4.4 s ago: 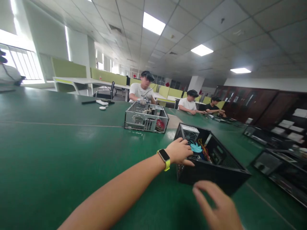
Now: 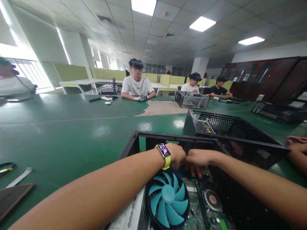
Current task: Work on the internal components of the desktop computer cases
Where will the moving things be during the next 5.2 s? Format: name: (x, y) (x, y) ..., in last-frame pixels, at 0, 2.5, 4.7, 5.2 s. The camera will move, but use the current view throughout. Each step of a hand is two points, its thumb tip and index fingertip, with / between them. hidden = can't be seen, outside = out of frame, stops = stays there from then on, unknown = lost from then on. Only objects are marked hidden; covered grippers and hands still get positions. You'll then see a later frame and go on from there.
black computer case with teal fan: (180, 188) (181, 183) (138, 162) (124, 138)
left hand: (178, 172)/(179, 164) (169, 173)/(173, 169) (139, 153)/(144, 151) (146, 131)/(146, 128)
right hand: (184, 163)/(188, 174) (193, 171)/(191, 169) unknown

